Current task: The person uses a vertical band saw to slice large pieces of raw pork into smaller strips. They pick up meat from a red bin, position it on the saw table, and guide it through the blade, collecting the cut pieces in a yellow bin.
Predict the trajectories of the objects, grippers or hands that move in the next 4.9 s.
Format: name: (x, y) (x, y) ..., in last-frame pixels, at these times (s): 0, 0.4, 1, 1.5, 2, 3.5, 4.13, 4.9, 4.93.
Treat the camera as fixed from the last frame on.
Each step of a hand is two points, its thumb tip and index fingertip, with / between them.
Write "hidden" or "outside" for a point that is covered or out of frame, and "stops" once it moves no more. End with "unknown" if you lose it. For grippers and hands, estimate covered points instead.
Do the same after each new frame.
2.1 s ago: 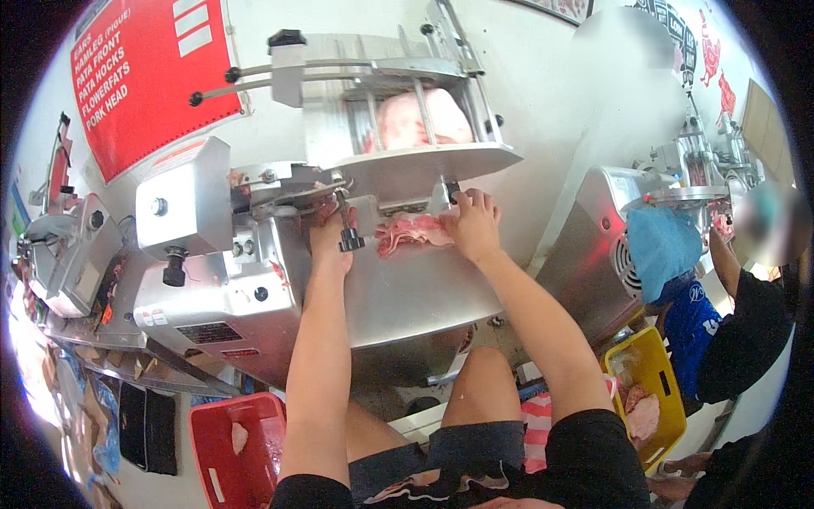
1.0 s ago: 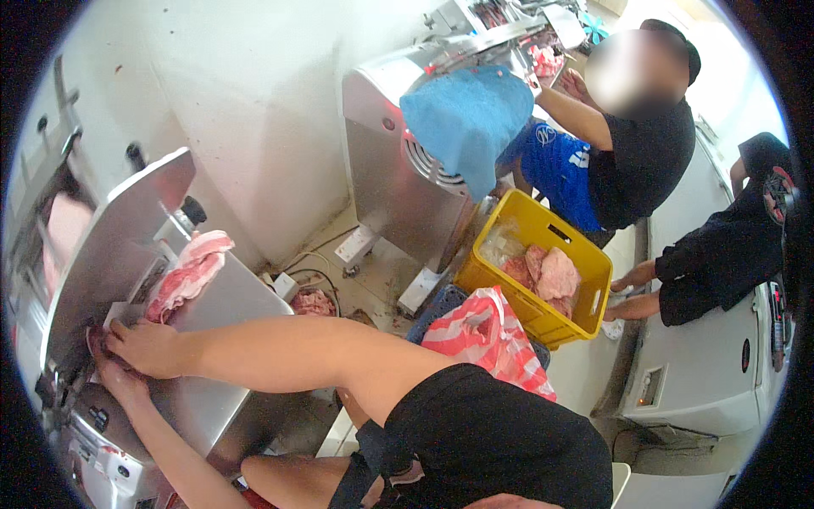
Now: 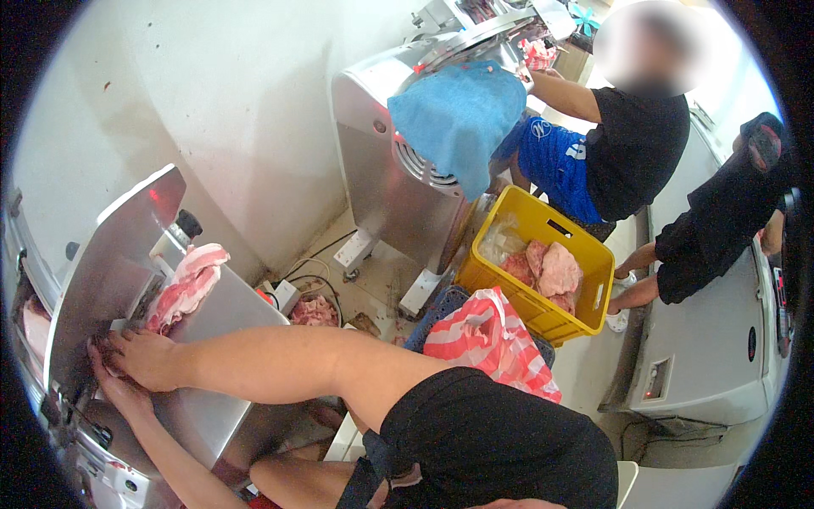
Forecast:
bunch of raw pork slices: (107, 359) (106, 357) (103, 360) (99, 369) (109, 365) (115, 365) (107, 363) (129, 365) (134, 362)
left hand: (94, 347)/(102, 332) (104, 351)/(105, 338) (98, 359)/(100, 344) (101, 353)/(105, 341) (99, 367)/(94, 361) (107, 332)/(103, 324) (106, 337)/(103, 325) (106, 328)/(102, 322) (105, 328)/(100, 323)
right hand: (136, 382)/(115, 354) (137, 380)/(110, 342) (143, 390)/(104, 342) (133, 372)/(117, 352) (138, 386)/(103, 336) (140, 364)/(108, 335) (154, 359)/(132, 339) (153, 358)/(134, 336) (155, 354)/(138, 334)

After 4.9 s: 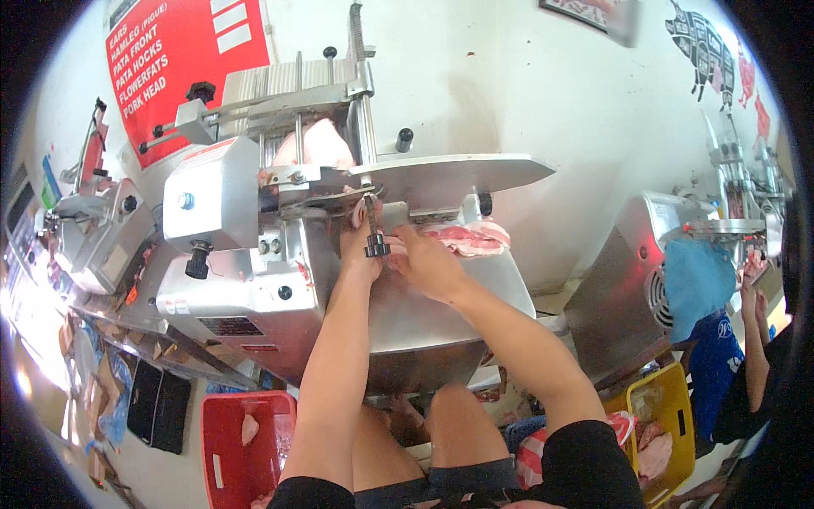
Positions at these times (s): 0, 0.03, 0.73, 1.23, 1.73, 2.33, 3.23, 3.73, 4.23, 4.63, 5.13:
bunch of raw pork slices: (389, 244) (397, 247) (439, 241) (441, 244) (446, 247) (477, 242) stops
bunch of raw pork slices: hidden hidden hidden (394, 262) (396, 266) (397, 255) (355, 219) (359, 214) (354, 214) (355, 212) (351, 222)
left hand: (377, 205)/(371, 199) (376, 205)/(370, 198) (371, 200)/(367, 200) (381, 205)/(386, 208) (368, 207)/(376, 202) (367, 202)/(371, 200) (340, 204)/(343, 202) (365, 206)/(365, 200) (358, 208)/(359, 203) (362, 205)/(363, 197) (339, 208)/(340, 198)
right hand: (401, 258)/(400, 233) (407, 258)/(405, 235) (448, 242)/(455, 231) (441, 257)/(451, 221) (447, 270)/(451, 233) (403, 273)/(398, 228) (362, 262)/(371, 202) (376, 256)/(372, 231) (383, 257)/(382, 210) (381, 256)/(381, 199) (371, 266)/(373, 250)

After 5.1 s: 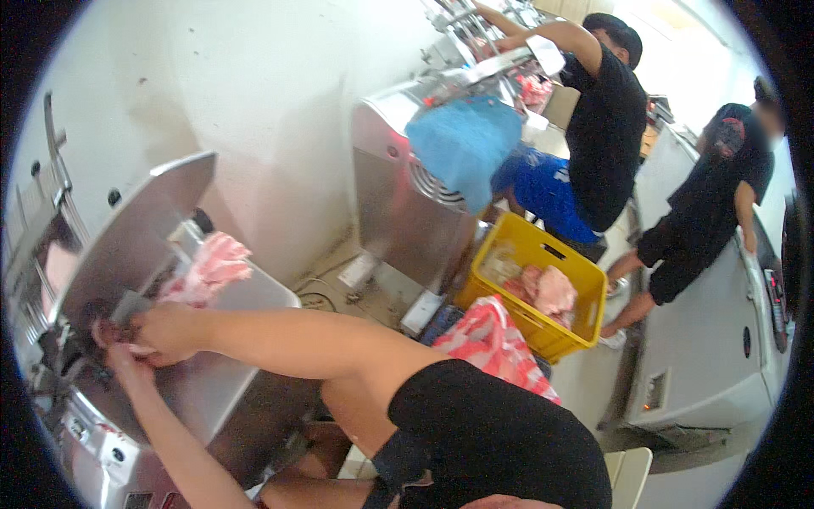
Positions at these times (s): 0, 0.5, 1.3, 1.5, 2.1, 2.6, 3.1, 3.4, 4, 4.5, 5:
bunch of raw pork slices: (117, 338) (114, 338) (173, 291) (189, 282) (177, 295) (204, 269) stops
bunch of raw pork slices: hidden hidden hidden hidden (161, 338) (146, 338) (118, 319) (130, 318) (114, 338) (110, 332) (112, 341)
left hand: (107, 329)/(103, 317) (100, 326)/(101, 317) (129, 300)/(129, 292) (118, 312)/(115, 307) (114, 302)/(120, 303) (116, 316)/(120, 306) (107, 310)/(109, 304) (115, 305)/(122, 301) (103, 321)/(105, 315) (97, 319)/(100, 309) (102, 327)/(106, 321)
right hand: (157, 367)/(149, 349) (150, 365)/(115, 305) (181, 273)/(180, 250) (202, 242)/(197, 215) (199, 326)/(167, 282) (170, 351)/(163, 340) (156, 352)/(114, 292) (159, 350)/(125, 317) (158, 373)/(132, 346) (143, 364)/(108, 305) (158, 367)/(145, 349)

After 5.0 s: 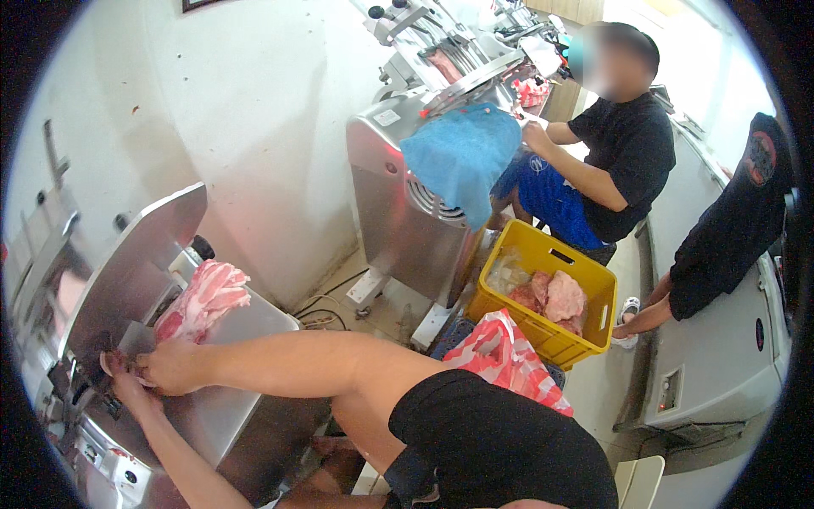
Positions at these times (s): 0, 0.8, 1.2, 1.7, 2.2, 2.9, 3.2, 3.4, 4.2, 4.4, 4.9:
bunch of raw pork slices: (122, 366) (118, 357) (117, 355) (117, 361) (122, 349) (217, 304) (213, 300) (207, 299) (229, 275) stops
bunch of raw pork slices: hidden hidden hidden hidden hidden hidden hidden (176, 337) (127, 334) (129, 333) (146, 331)
left hand: (112, 353)/(115, 346) (108, 343)/(111, 338) (113, 343)/(119, 339) (108, 350)/(108, 343) (107, 339)/(110, 336) (117, 330)/(114, 326) (121, 320)/(119, 318) (121, 317)/(128, 314) (117, 327)/(117, 327) (118, 324)/(120, 320) (126, 318)/(139, 305)
right hand: (167, 391)/(154, 374) (153, 385)/(115, 337) (159, 384)/(142, 362) (146, 380)/(117, 325) (154, 375)/(131, 347) (217, 332)/(193, 315) (220, 329)/(197, 314) (204, 338)/(175, 308) (158, 356)/(124, 309) (158, 357)/(121, 310) (168, 346)/(160, 335)

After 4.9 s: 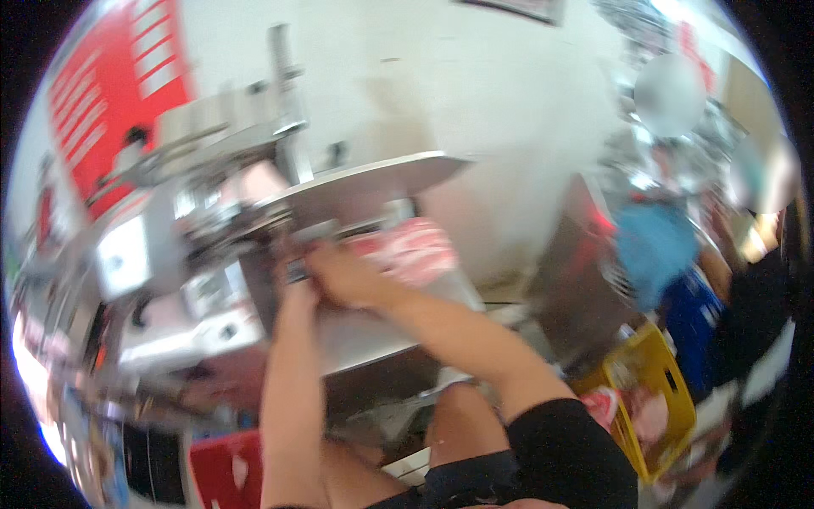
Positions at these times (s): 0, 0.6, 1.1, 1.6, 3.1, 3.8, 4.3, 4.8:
bunch of raw pork slices: (295, 255) (247, 288) (257, 274) (251, 285) (383, 287) stops
bunch of raw pork slices: hidden hidden hidden hidden (266, 262) (304, 286) (275, 264) (314, 292)
left hand: (284, 234)/(301, 231) (234, 269)/(239, 261) (249, 259)/(254, 250) (239, 263)/(249, 260) (274, 251)/(275, 249) (288, 265)/(288, 255) (274, 255)/(274, 250) (296, 253)/(292, 251)
right hand: (318, 278)/(314, 266) (265, 321)/(254, 264) (274, 313)/(262, 274) (277, 323)/(268, 293) (425, 266)/(443, 257) (432, 286)/(442, 294) (440, 291)/(446, 304) (379, 311)/(385, 275)

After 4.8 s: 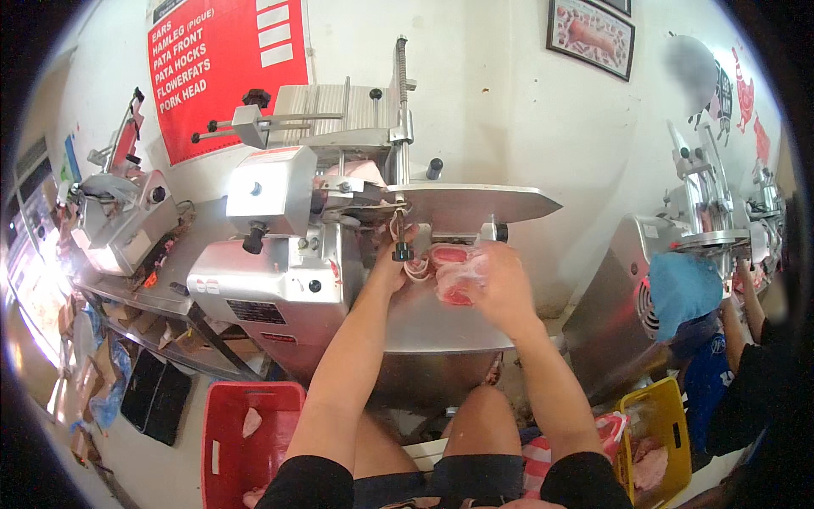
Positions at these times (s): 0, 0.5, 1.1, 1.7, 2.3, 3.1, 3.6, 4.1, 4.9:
bunch of raw pork slices: (415, 265) (391, 243) (378, 228) (388, 232) stops
left hand: (412, 227)/(406, 226) (377, 222)/(387, 227) (379, 220)/(390, 217) (390, 224)/(395, 224) (399, 219)/(404, 223) (390, 222)/(395, 223) (401, 221)/(402, 220) (394, 221)/(391, 221) (405, 219)/(407, 225)
right hand: (472, 289)/(484, 262) (404, 279)/(403, 265) (394, 263)/(396, 229) (407, 284)/(408, 264) (407, 269)/(407, 230) (406, 272)/(412, 229) (406, 273)/(405, 230) (406, 284)/(409, 265) (403, 279)/(412, 228)

